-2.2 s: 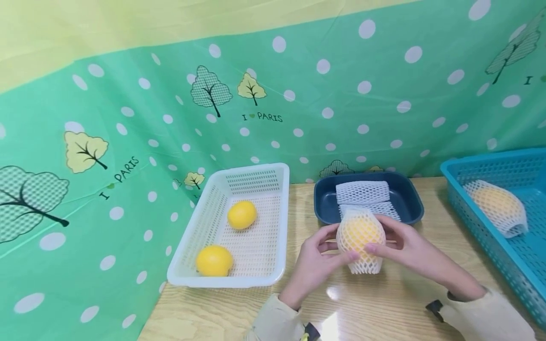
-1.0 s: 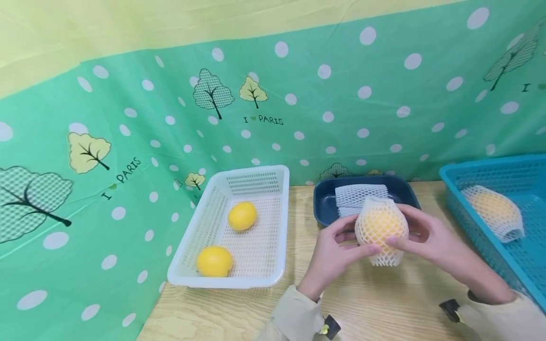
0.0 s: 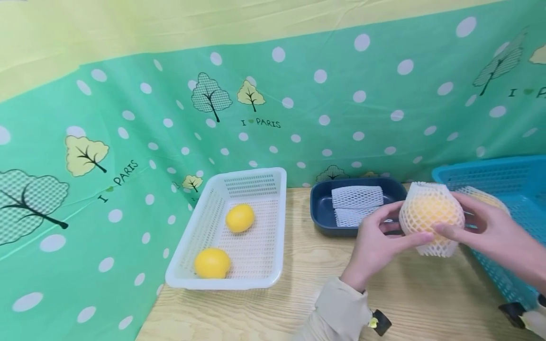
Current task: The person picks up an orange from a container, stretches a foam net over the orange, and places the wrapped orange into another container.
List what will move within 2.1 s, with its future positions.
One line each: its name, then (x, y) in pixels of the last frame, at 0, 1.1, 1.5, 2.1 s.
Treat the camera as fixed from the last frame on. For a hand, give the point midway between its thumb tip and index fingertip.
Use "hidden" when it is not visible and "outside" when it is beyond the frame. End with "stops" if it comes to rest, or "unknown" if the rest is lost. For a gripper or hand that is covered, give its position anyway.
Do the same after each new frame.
orange wrapped in white foam net: (432, 218) (472, 214) (483, 215) (503, 216)
left hand: (419, 220) (458, 216) (470, 217) (487, 217)
right hand: (433, 207) (476, 204) (486, 202) (507, 204)

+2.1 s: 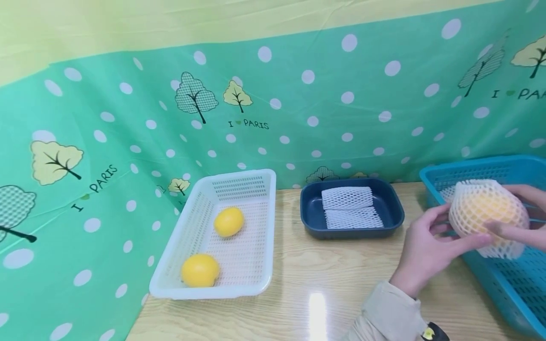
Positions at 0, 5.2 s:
left hand: (474, 218) (455, 238)

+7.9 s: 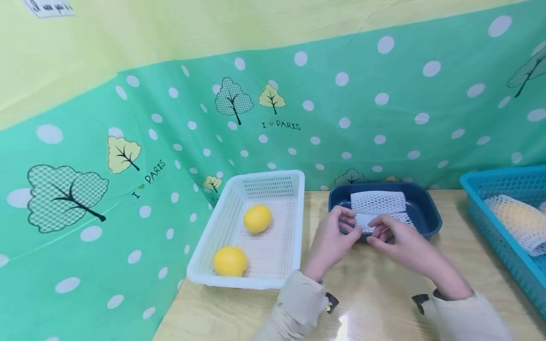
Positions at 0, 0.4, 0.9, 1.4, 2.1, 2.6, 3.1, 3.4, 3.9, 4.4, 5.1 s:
orange: (258, 219) (258, 219) (258, 219) (258, 219) (258, 219) (260, 217) (261, 218) (262, 219) (270, 209) (287, 196) (324, 200)
left hand: (358, 222) (337, 210) (313, 196) (288, 190) (267, 195) (263, 212) (263, 215) (263, 218) (271, 208) (285, 196) (320, 198)
right hand: (366, 236) (342, 237) (314, 235) (298, 234) (296, 239) (294, 238) (293, 238) (293, 238) (293, 238) (295, 235) (322, 209)

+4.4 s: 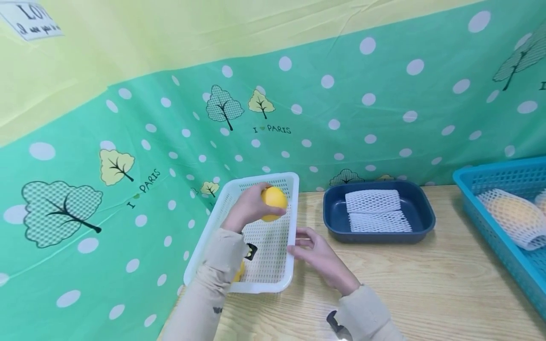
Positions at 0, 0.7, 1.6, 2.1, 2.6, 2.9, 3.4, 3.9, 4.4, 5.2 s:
orange: (272, 203) (305, 208) (328, 212) (341, 225) (347, 245) (350, 251) (356, 258) (358, 260) stops
left hand: (276, 201) (308, 203) (333, 206) (346, 223) (356, 246) (360, 253) (365, 262) (367, 266) (368, 271) (368, 274)
right hand: (287, 239) (311, 213) (339, 214) (352, 227) (360, 249) (363, 255) (366, 263) (369, 267) stops

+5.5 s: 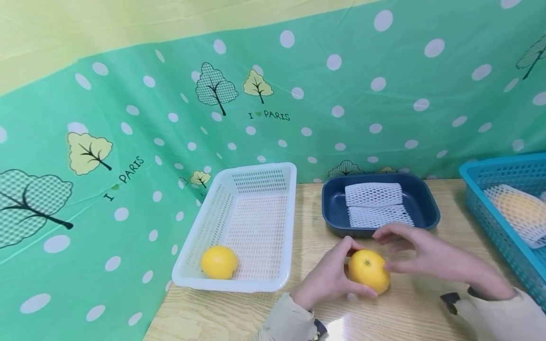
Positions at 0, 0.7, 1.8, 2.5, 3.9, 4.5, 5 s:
white foam net sleeve: (380, 216) (380, 216) (375, 218) (375, 217) (380, 199) (380, 205) (383, 206)
right hand: (378, 254) (370, 215) (370, 220) (372, 219) (382, 195) (383, 199) (387, 199)

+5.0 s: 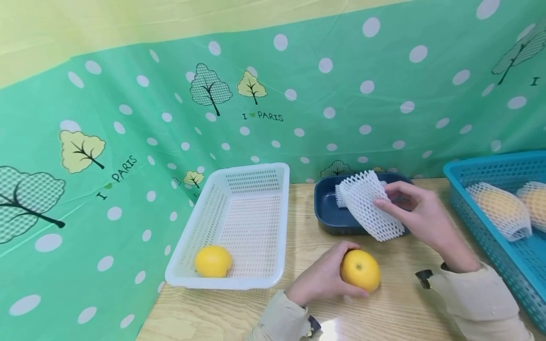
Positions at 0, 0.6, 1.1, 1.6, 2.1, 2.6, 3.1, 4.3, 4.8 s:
white foam net sleeve: (373, 206) (368, 209) (358, 219) (351, 221) (344, 211) (336, 215) (338, 223) (337, 233) (363, 231)
left hand: (364, 273) (363, 269) (356, 240) (347, 235) (339, 230) (340, 229) (345, 233) (340, 223) (337, 226)
right hand: (377, 199) (371, 203) (360, 213) (354, 216) (359, 217) (359, 219) (358, 214) (351, 218) unknown

